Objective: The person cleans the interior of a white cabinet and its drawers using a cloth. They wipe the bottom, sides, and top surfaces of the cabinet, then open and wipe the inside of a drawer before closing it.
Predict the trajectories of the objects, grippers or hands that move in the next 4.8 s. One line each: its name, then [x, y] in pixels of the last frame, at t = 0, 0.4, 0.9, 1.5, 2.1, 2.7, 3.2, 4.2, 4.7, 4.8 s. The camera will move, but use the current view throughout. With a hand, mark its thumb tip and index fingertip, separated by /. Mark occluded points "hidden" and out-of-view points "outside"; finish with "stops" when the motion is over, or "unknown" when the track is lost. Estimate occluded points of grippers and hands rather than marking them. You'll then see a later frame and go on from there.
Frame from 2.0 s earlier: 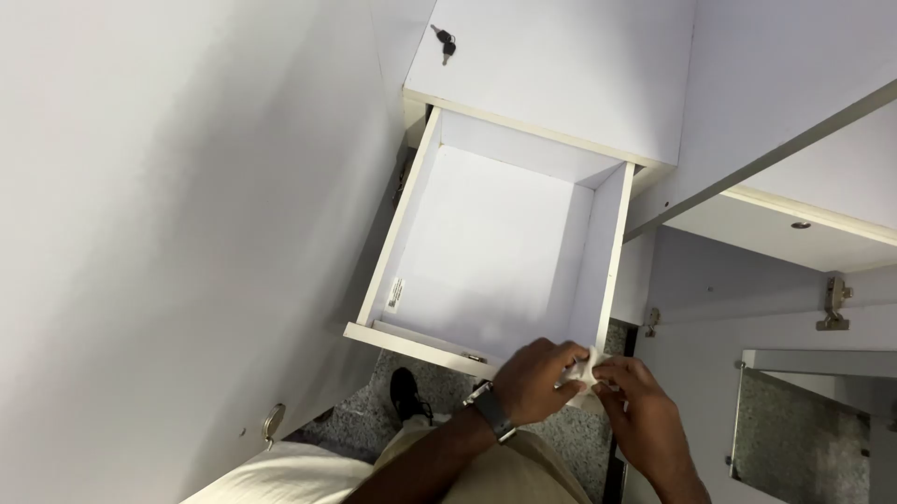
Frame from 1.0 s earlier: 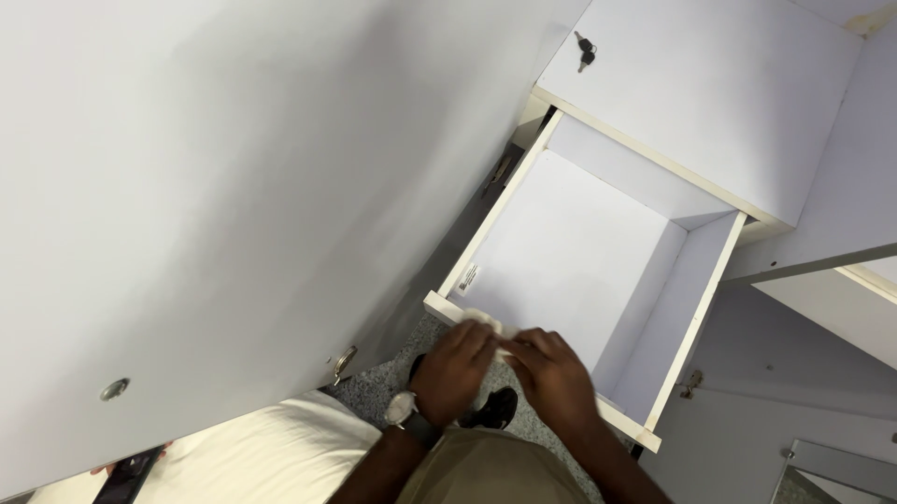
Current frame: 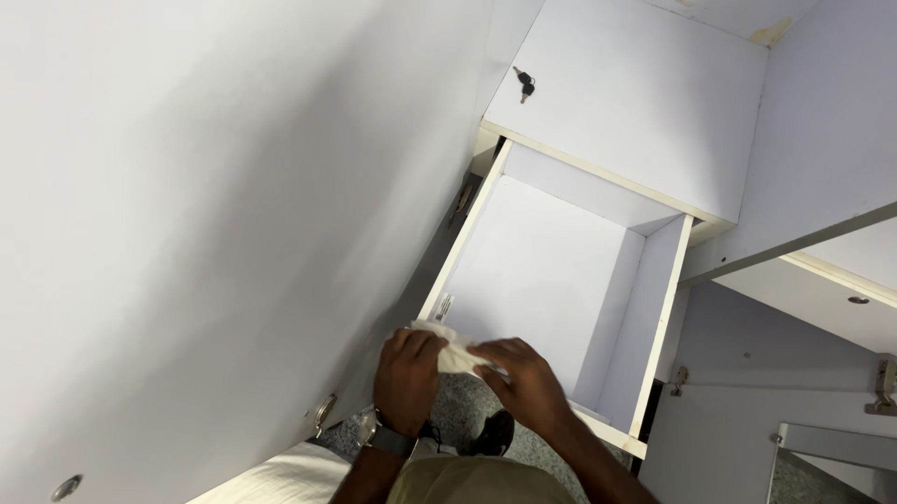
cream cleaning cloth: [453, 350] [432, 317] [444, 287] [491, 196] [497, 164] [474, 206] [442, 259] [525, 245] [518, 258] [518, 257]
left hand: [436, 354]/[439, 341] [426, 330]/[414, 313] [438, 296]/[434, 287] [472, 212]/[471, 211] [486, 178]/[485, 177] [464, 214]/[459, 205] [424, 274]/[422, 258] [503, 282]/[501, 256] [504, 273]/[500, 263] [503, 256]/[499, 247]
right hand: [475, 372]/[470, 350] [445, 317]/[442, 290] [456, 304]/[440, 285] [497, 210]/[476, 201] [505, 196]/[491, 163] [479, 269]/[462, 249] [447, 273]/[458, 242] [531, 269]/[530, 246] [531, 274]/[533, 255] [531, 269]/[536, 254]

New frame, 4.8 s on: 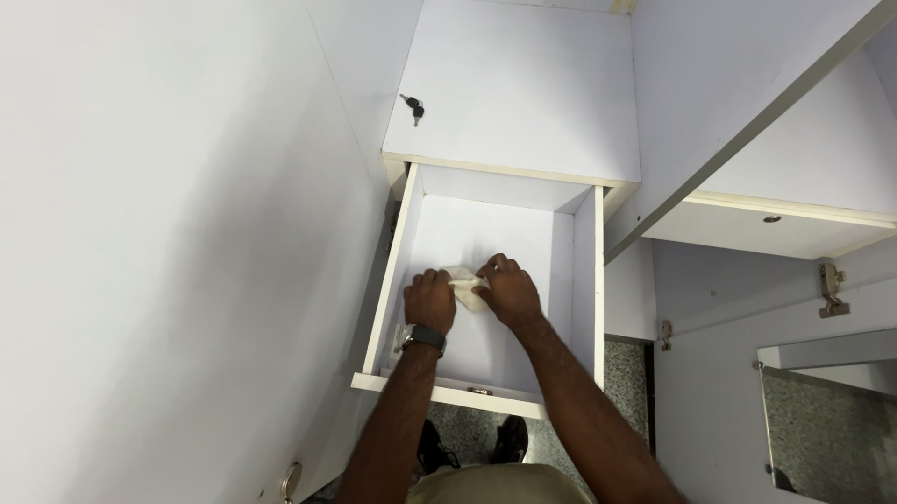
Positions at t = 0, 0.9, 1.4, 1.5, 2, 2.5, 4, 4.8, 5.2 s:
cream cleaning cloth: [465, 286] [453, 296] [463, 277] [462, 259] [474, 283] [461, 284] [474, 224] [541, 256] [545, 307]
left hand: [451, 289]/[444, 281] [438, 306]/[429, 275] [441, 278]/[447, 261] [447, 280]/[453, 269] [452, 296]/[451, 288] [439, 288]/[429, 280] [474, 251]/[461, 224] [538, 284]/[534, 257] [525, 330]/[533, 316]
right hand: [480, 294]/[480, 277] [479, 307]/[466, 300] [479, 284]/[479, 259] [488, 274]/[485, 258] [501, 286]/[500, 281] [484, 292]/[481, 264] [474, 256]/[479, 224] [535, 290]/[559, 271] [547, 348]/[563, 340]

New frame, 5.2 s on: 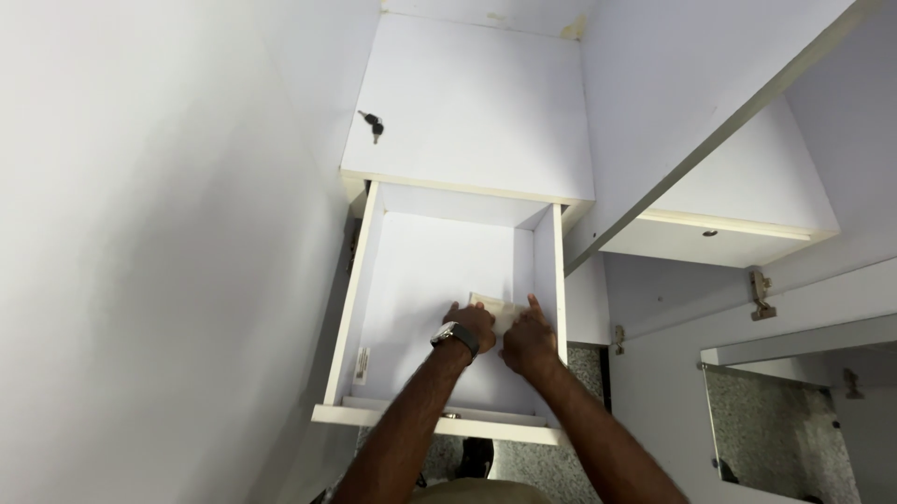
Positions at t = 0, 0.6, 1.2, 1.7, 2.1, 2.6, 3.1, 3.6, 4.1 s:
cream cleaning cloth: [499, 312] [495, 352] [480, 411] [445, 429] [507, 439] [469, 431] [476, 426] [531, 436] [441, 417]
left hand: [480, 335]/[489, 321] [469, 365]/[465, 373] [467, 396]/[453, 410] [438, 417]/[422, 420] [503, 431]/[489, 435] [435, 413]/[441, 416] [452, 406]/[448, 412] [501, 421]/[504, 413] [420, 397]/[413, 393]
right hand: [502, 352]/[517, 343] [498, 386]/[523, 389] [496, 418]/[513, 425] [453, 434]/[442, 424] [513, 441]/[509, 436] [479, 425]/[468, 424] [499, 432]/[480, 419] [562, 437]/[548, 430] [448, 427]/[430, 409]

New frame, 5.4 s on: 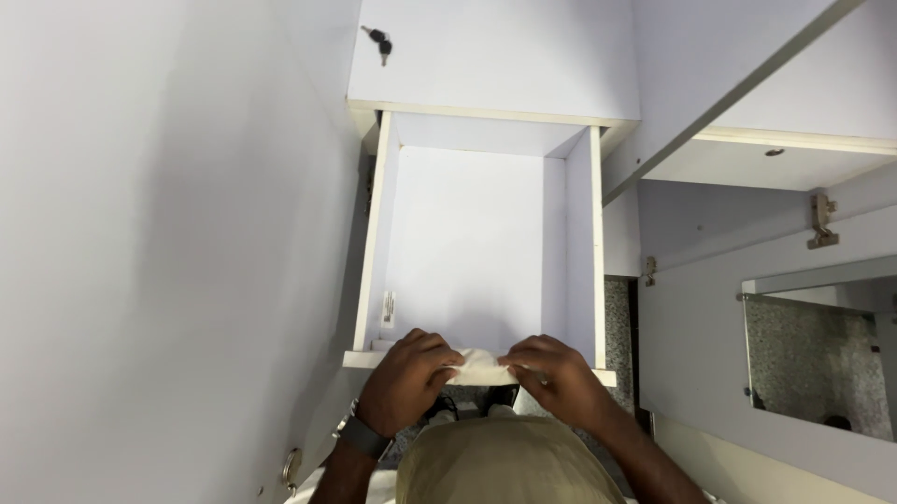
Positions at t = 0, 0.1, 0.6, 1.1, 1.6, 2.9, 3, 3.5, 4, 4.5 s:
cream cleaning cloth: [479, 367] [479, 371] [479, 367] [460, 307] [467, 225] [474, 131] [486, 92] [522, 62] stops
white drawer: [482, 245] [482, 245] [482, 245] [458, 212] [464, 171] [444, 103] [445, 97] [481, 121] [479, 115] [465, 119]
bunch of black-headed keys: [381, 42] [381, 42] [381, 42] [381, 42] [381, 42] [381, 42] [381, 42] [381, 42] [381, 42] outside
left hand: [454, 374]/[456, 364] [454, 381]/[455, 371] [448, 372]/[452, 356] [435, 313]/[435, 302] [437, 237]/[437, 220] [443, 129]/[445, 116] [453, 86]/[459, 69] [472, 141]/[461, 71] [464, 126]/[461, 80] [368, 45]/[347, 28]
right hand: [512, 375]/[499, 361] [510, 386]/[502, 370] [517, 386]/[503, 367] [497, 320]/[484, 307] [488, 230]/[487, 224] [494, 115]/[492, 108] [516, 73]/[515, 62] [542, 139]/[563, 75] [541, 108]/[563, 68] [525, 122]/[561, 53]

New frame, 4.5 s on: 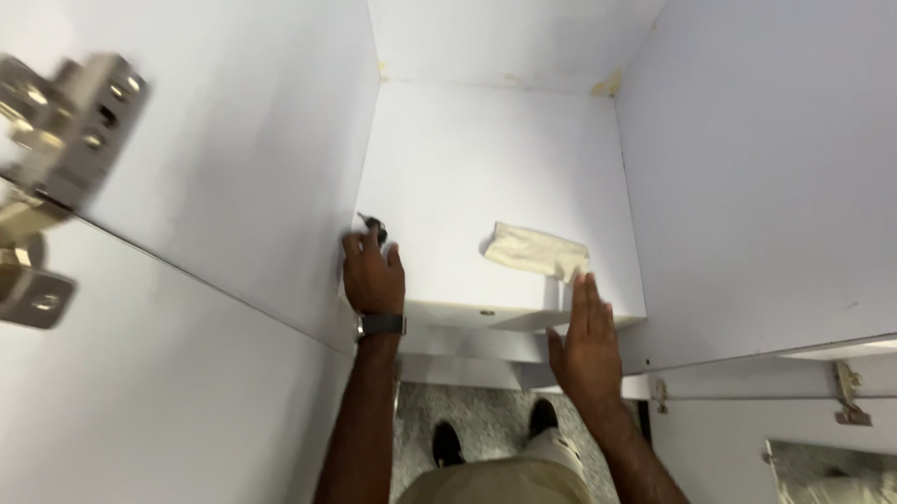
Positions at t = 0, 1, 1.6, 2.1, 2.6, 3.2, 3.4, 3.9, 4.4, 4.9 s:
bunch of black-headed keys: [374, 228] [476, 370] [492, 339] [490, 332] [483, 334] [488, 328] [488, 331] [484, 327] [486, 324] [489, 321]
left hand: [395, 247]/[376, 233] [471, 370]/[463, 370] [497, 361]/[489, 341] [490, 350]/[485, 332] [481, 344]/[479, 331] [481, 337]/[481, 328] [481, 336]/[481, 327] [479, 335]/[479, 329] [486, 340]/[482, 324] [484, 327]/[480, 316]
right hand: [547, 331]/[583, 281] [485, 375]/[484, 350] [491, 347]/[498, 345] [487, 342]/[493, 340] [479, 342]/[485, 337] [485, 337]/[491, 331] [485, 343]/[491, 338] [479, 335]/[488, 334] [481, 333]/[489, 333] [499, 318]/[485, 326]

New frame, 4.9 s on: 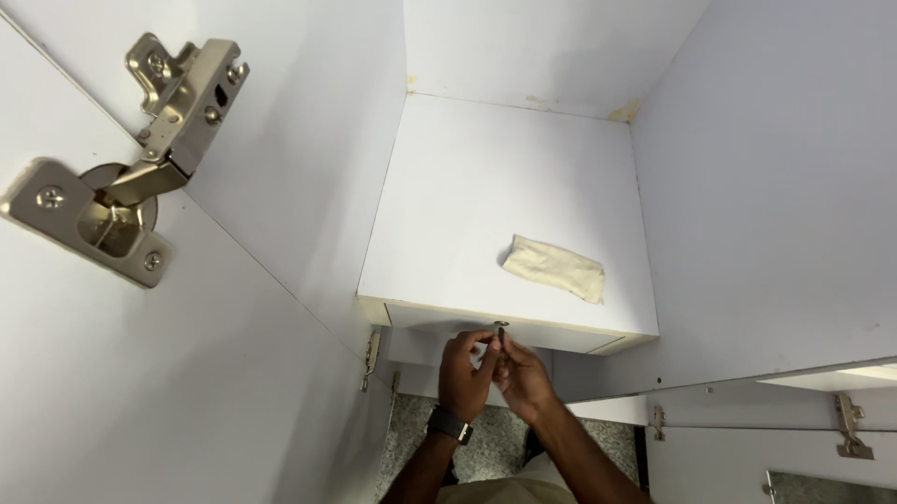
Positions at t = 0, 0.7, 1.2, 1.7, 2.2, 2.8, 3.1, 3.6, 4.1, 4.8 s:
cream cleaning cloth: [555, 267] [555, 267] [555, 267] [555, 267] [555, 267] [555, 267] [555, 267] [555, 267] [533, 275] [559, 398]
bunch of black-headed keys: [500, 337] [503, 359] [463, 389] [446, 371] [402, 308] [375, 289] [371, 286] [367, 281] [361, 275] [361, 275]
left hand: [496, 343]/[492, 332] [496, 346]/[495, 345] [464, 385]/[460, 384] [435, 377]/[434, 375] [395, 328]/[396, 322] [377, 310]/[372, 302] [380, 313]/[365, 296] [393, 321]/[373, 298] [502, 290]/[498, 268] [560, 410]/[560, 387]
right hand: [509, 336]/[495, 344] [507, 351]/[498, 360] [468, 408]/[478, 356] [450, 396]/[449, 367] [411, 324]/[399, 306] [391, 315]/[370, 292] [393, 317]/[371, 293] [386, 315]/[369, 288] [562, 290]/[564, 269] [568, 433]/[573, 398]

